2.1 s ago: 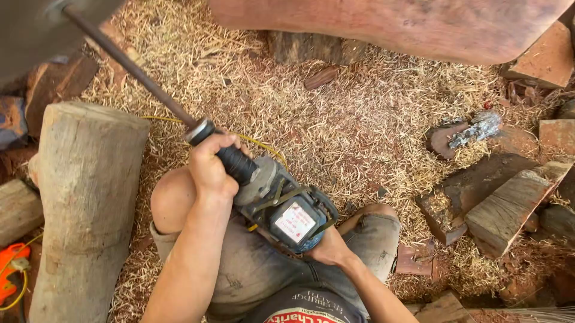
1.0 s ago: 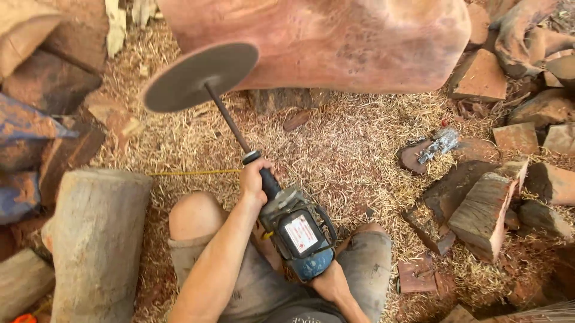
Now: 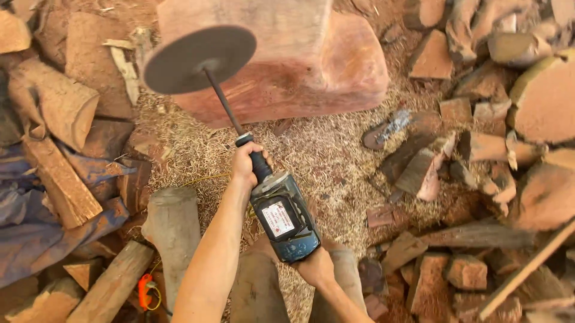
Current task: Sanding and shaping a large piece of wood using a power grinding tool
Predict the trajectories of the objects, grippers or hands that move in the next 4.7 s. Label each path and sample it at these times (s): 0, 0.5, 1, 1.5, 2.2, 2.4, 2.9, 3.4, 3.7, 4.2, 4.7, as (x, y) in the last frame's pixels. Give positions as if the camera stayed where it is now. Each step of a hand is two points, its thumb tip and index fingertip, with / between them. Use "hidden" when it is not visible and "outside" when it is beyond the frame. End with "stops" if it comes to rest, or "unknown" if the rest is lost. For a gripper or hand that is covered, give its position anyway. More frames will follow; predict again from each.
long-shaft power disc sander: (269, 183) (330, 156) (417, 116) (417, 92) (435, 112) (418, 93) (417, 125) (399, 95) (412, 139) (410, 83) (410, 121)
left hand: (261, 148)/(260, 149) (336, 112)/(334, 115) (418, 78)/(410, 83) (423, 49)/(421, 55) (422, 77)/(422, 78) (414, 56)/(410, 54) (409, 94)/(405, 90) (412, 43)/(406, 41) (421, 90)/(417, 89) (403, 41)/(400, 39) (409, 79)/(403, 75)
right hand: (288, 262)/(302, 258) (332, 247)/(342, 227) (432, 201)/(437, 202) (437, 166)/(442, 173) (486, 165)/(493, 166) (455, 150)/(457, 157) (461, 173)/(460, 174) (425, 164)/(425, 154) (446, 202)/(451, 200) (444, 143)/(443, 126) (448, 175)/(448, 172)

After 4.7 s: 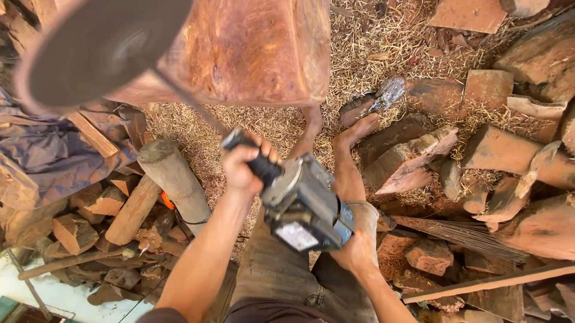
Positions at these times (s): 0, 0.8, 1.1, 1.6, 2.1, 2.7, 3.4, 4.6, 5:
long-shaft power disc sander: (283, 183) (336, 168) (340, 194) (319, 176) (313, 134) (347, 147) (345, 131) (364, 200) (363, 189)
left hand: (256, 157)/(259, 143) (317, 130)/(320, 123) (326, 158)/(331, 151) (310, 132)/(313, 128) (315, 80)/(315, 82) (369, 104)/(357, 95) (370, 87)/(353, 87) (383, 160)/(374, 159) (381, 150)/(370, 145)
right hand: (331, 235)/(342, 227) (381, 240)/(394, 243) (381, 273)/(388, 272) (351, 258)/(362, 256) (320, 240)/(339, 251) (326, 262)/(343, 234) (323, 241)/(327, 233) (352, 310)/(352, 300) (353, 295)/(352, 278)

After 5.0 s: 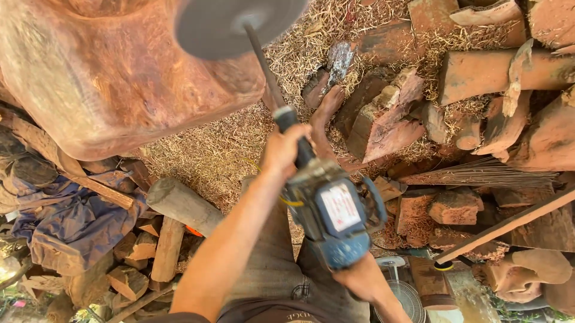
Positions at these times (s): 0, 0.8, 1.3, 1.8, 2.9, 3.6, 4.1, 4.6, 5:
long-shaft power disc sander: (312, 171) (319, 156) (284, 120) (327, 175) (330, 181) (325, 182) (336, 195) (345, 193) (315, 199)
left hand: (310, 130)/(303, 128) (324, 122)/(269, 77) (293, 75)/(287, 86) (332, 138)/(327, 139) (332, 144)/(324, 142) (323, 142)/(314, 139) (329, 158)/(326, 163) (328, 158)/(306, 119) (285, 172)/(281, 161)
right hand: (334, 277)/(334, 260) (333, 261)/(338, 259) (302, 225)/(307, 220) (342, 282)/(347, 287) (352, 287)/(355, 287) (357, 287)/(366, 285) (383, 296)/(396, 289) (375, 281)/(380, 265) (377, 278)/(396, 280)

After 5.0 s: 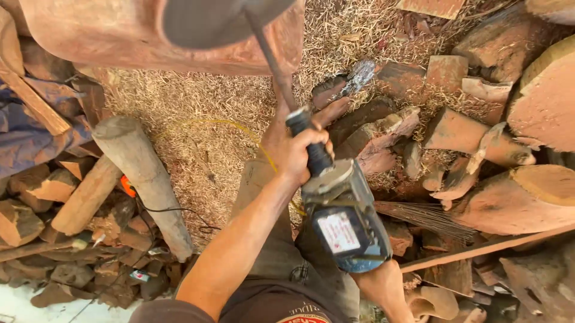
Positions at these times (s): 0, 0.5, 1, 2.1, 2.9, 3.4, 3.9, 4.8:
long-shaft power disc sander: (327, 178) (304, 177) (283, 174) (309, 179) (325, 185) (307, 176) (361, 197) (307, 150)
left hand: (325, 139)/(320, 129) (287, 140)/(289, 132) (258, 140)/(261, 130) (273, 152)/(276, 141) (279, 156)/(284, 143) (265, 145)/(268, 134) (320, 164)/(325, 150) (279, 121)/(281, 109)
right hand: (350, 267)/(365, 273) (350, 258)/(362, 262) (337, 252)/(348, 255) (396, 257)/(409, 251) (421, 271)/(435, 268) (393, 253)/(407, 251) (432, 290)/(443, 289) (367, 222)/(376, 220)

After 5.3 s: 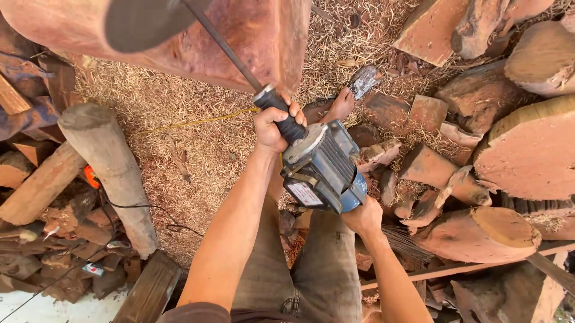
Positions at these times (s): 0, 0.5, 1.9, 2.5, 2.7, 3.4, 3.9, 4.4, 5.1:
long-shaft power disc sander: (305, 144) (312, 137) (313, 139) (323, 108) (329, 108) (322, 85) (326, 81) (322, 86) (340, 59)
left hand: (283, 120)/(287, 102) (288, 119)/(288, 101) (296, 112)/(300, 94) (308, 70)/(313, 54) (315, 72)/(316, 59) (314, 34)/(311, 25) (324, 30)/(322, 28) (315, 35)/(317, 33) (333, 9)/(331, 14)
right hand: (348, 208)/(356, 207) (369, 189)/(373, 184) (357, 204)/(364, 200) (362, 187)/(367, 181) (370, 180)/(374, 181) (350, 175)/(360, 167) (345, 188)/(356, 183) (340, 197)/(361, 184) (366, 186)/(374, 181)

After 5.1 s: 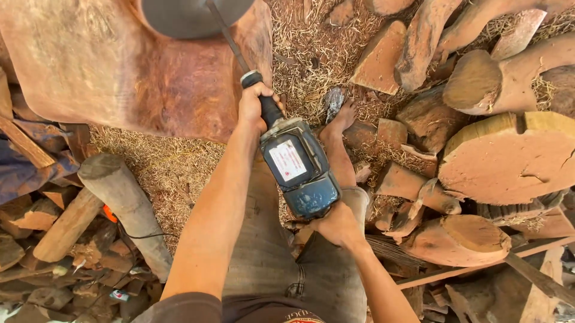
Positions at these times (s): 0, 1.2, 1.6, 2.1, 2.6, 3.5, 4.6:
long-shaft power disc sander: (279, 129) (291, 172) (271, 158) (304, 178) (303, 191) (292, 211) (283, 222)
left hand: (271, 92)/(272, 93) (279, 137)/(278, 135) (251, 127)/(252, 124) (291, 145)/(289, 138) (293, 153)/(291, 151) (276, 175)/(275, 168) (261, 187)/(264, 179)
right hand: (308, 227)/(321, 218) (324, 265)/(337, 266) (323, 234)/(332, 228) (341, 259)/(351, 249) (343, 295)/(346, 287) (331, 279)/(336, 275) (337, 310)/(342, 299)

